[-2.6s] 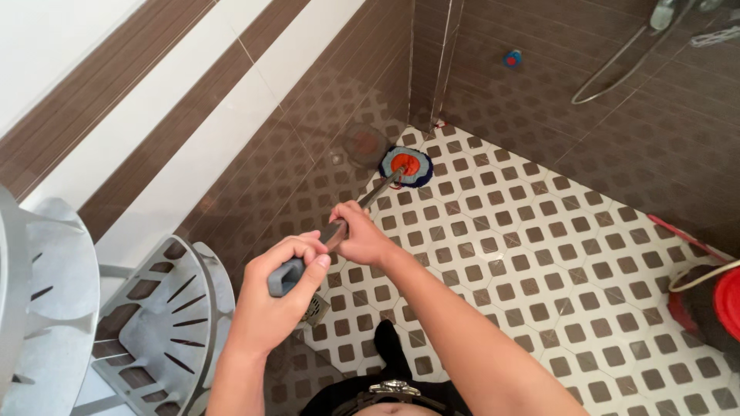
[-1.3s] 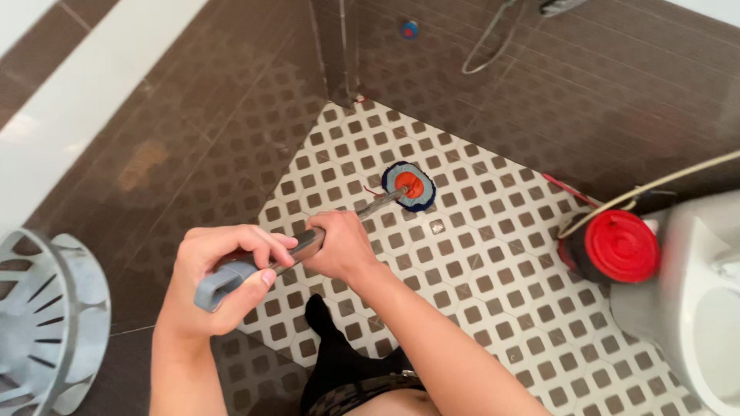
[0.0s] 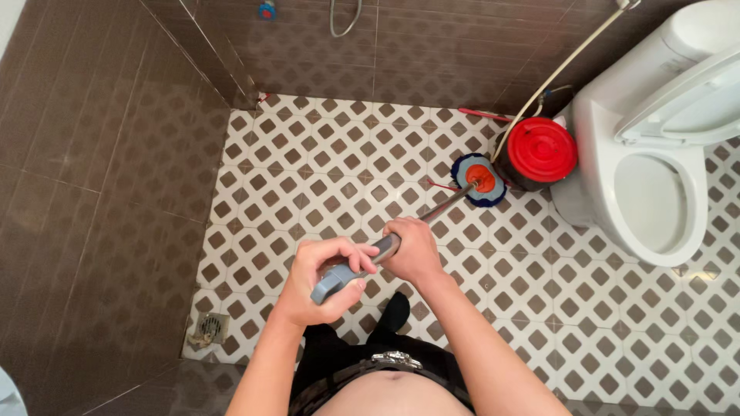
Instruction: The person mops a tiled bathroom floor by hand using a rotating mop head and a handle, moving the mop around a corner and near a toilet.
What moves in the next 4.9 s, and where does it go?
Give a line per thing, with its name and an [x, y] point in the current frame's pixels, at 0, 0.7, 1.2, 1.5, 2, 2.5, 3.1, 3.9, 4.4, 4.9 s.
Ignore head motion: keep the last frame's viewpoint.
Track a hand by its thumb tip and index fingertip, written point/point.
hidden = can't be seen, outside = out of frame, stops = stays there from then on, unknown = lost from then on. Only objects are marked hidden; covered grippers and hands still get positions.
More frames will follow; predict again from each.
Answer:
spin mop with grey handle and orange-blue head: [424, 218] [354, 228] [209, 238] [102, 246] [27, 264] [37, 264] [117, 249] [360, 215] [415, 226] [408, 231]
left hand: [359, 281]/[350, 275] [251, 252]/[250, 284] [8, 302]/[23, 335] outside outside outside outside [219, 256]/[230, 260] [309, 277]/[312, 278] [318, 271]/[317, 280]
right hand: [379, 252]/[388, 238] [321, 250]/[325, 238] [189, 274]/[187, 261] [94, 298]/[97, 283] [30, 323]/[38, 302] [63, 307]/[59, 302] [115, 278]/[121, 278] [330, 235]/[331, 231] [380, 249]/[381, 243] [388, 251]/[386, 240]

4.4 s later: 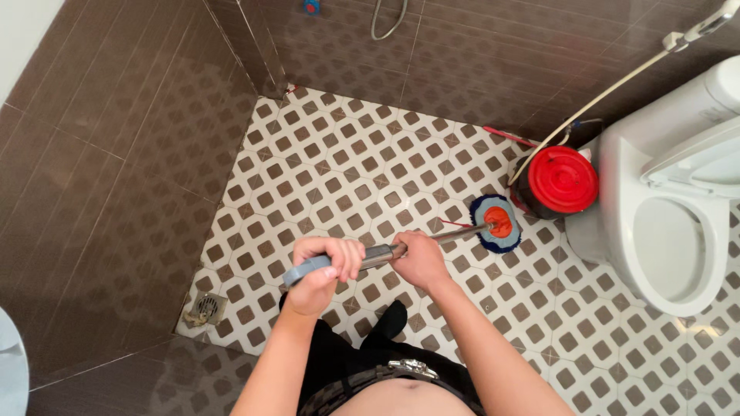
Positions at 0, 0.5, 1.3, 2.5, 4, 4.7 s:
spin mop with grey handle and orange-blue head: [436, 238] [428, 242] [238, 208] [92, 202] [423, 222] [410, 233]
left hand: [332, 274]/[332, 275] [340, 269]/[336, 278] [58, 234]/[70, 255] outside [317, 258]/[317, 257] [311, 259]/[315, 261]
right hand: [395, 255]/[396, 249] [401, 258]/[401, 247] [221, 234]/[230, 227] [109, 247]/[108, 241] [379, 240]/[380, 233] [366, 255]/[389, 231]

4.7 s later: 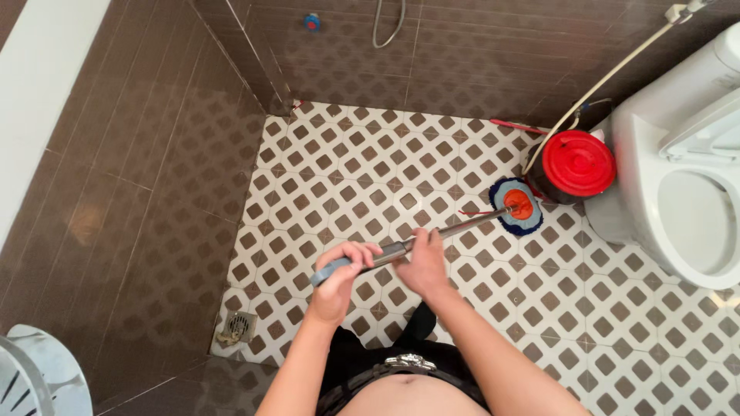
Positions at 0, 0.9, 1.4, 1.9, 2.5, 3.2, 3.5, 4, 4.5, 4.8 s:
spin mop with grey handle and orange-blue head: [442, 233] [262, 245] [119, 255] [96, 251] [104, 240] [262, 227] [275, 233] [282, 226] [371, 207] [379, 198]
left hand: [354, 268]/[357, 270] [121, 309]/[134, 311] outside outside [97, 313]/[80, 254] [327, 252]/[325, 234] [344, 247]/[334, 252] [340, 227]/[329, 226] [404, 215]/[404, 210] [405, 212]/[415, 188]
right hand: [397, 259]/[416, 233] [229, 281]/[246, 234] [110, 313]/[119, 275] [109, 300]/[105, 279] [168, 256]/[155, 246] [332, 240]/[334, 228] [347, 262]/[359, 270] [331, 229]/[343, 242] [371, 185]/[383, 198] [330, 211]/[347, 208]

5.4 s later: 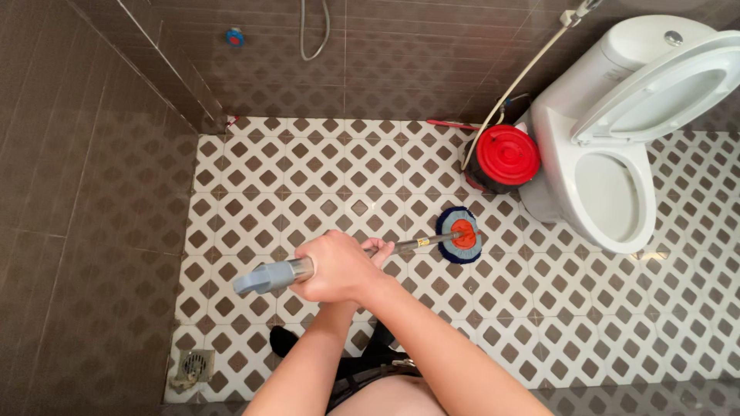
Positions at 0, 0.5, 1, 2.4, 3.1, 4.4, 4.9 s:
spin mop with grey handle and orange-blue head: [395, 246] [355, 241] [331, 219] [287, 240] [365, 218] [382, 250] [319, 231]
left hand: [393, 242]/[384, 249] [355, 221]/[353, 215] [358, 209]/[355, 185] [302, 261]/[302, 229] [371, 281]/[359, 202] [382, 260]/[386, 246] [340, 232]/[334, 213]
right hand: [297, 280]/[314, 276] [281, 253]/[288, 244] [301, 207]/[318, 199] [326, 228]/[323, 241] [337, 165]/[358, 190] [278, 262]/[290, 253] [274, 203]/[298, 201]

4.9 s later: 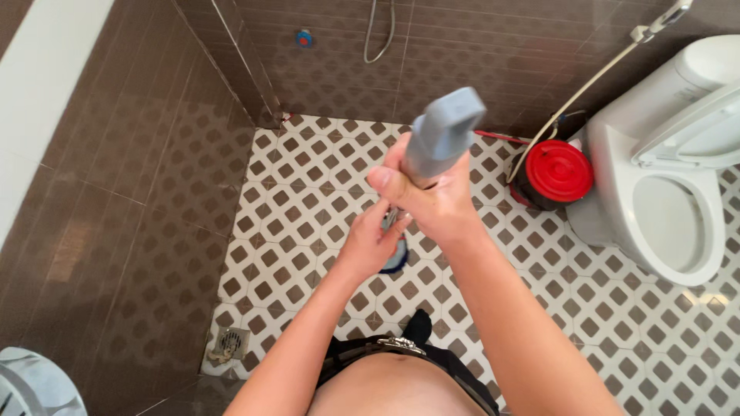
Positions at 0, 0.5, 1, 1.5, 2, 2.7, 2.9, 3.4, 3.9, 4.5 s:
spin mop with grey handle and orange-blue head: [395, 213] [335, 212] [324, 223] [347, 204] [373, 227] [379, 226] [357, 223] [371, 184] [404, 137] [467, 62]
left hand: [405, 221]/[400, 203] [334, 228]/[333, 209] [329, 236]/[325, 216] [366, 247]/[351, 190] [391, 259]/[387, 227] [293, 247]/[295, 215] [297, 236]/[301, 205] [288, 173]/[293, 172] [337, 74]/[347, 85] outside
right hand: [376, 175]/[394, 177] [364, 193]/[368, 201] [346, 215]/[351, 223] [334, 185]/[345, 197] [301, 228]/[304, 229] [313, 231]/[322, 228] [301, 239]/[305, 225] [323, 209]/[326, 191] [398, 171]/[405, 166] [448, 107]/[459, 106]

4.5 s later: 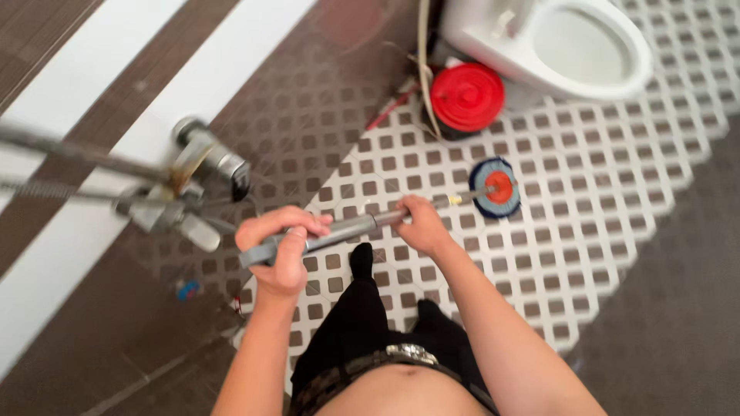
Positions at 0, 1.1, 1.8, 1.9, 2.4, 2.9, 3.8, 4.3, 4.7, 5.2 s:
spin mop with grey handle and orange-blue head: [395, 216] [485, 138] [507, 53] [504, 41] [489, 95] [474, 261] [400, 366] [450, 304] [502, 172] [521, 61]
left hand: [299, 230]/[314, 227] [437, 32]/[445, 51] outside outside outside [522, 182]/[508, 188] [405, 325]/[407, 326] [479, 252]/[463, 252] [533, 63]/[503, 81] outside
right hand: [395, 222]/[399, 209] [452, 154]/[465, 150] [477, 92]/[487, 87] [475, 79]/[485, 77] [462, 126]/[472, 128] [449, 259]/[458, 269] [382, 329]/[398, 370] [433, 277]/[438, 296] [473, 165]/[482, 178] [481, 83]/[514, 92]

